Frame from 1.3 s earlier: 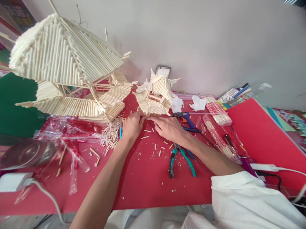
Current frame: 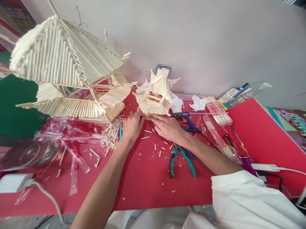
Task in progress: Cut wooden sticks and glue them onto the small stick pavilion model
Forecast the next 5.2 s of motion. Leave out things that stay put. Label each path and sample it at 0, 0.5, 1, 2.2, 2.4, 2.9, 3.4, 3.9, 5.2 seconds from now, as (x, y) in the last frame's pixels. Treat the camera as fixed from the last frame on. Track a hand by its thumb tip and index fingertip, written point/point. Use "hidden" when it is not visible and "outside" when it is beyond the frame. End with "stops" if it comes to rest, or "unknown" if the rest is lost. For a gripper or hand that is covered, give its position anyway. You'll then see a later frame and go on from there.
right hand: (156, 125)/(149, 118) (155, 125)/(148, 118) (156, 124)/(149, 114) (155, 124)/(148, 114) (155, 124)/(148, 114) (154, 124)/(148, 114) (154, 124)/(147, 114) (154, 125)/(146, 113) (152, 136)/(152, 137)

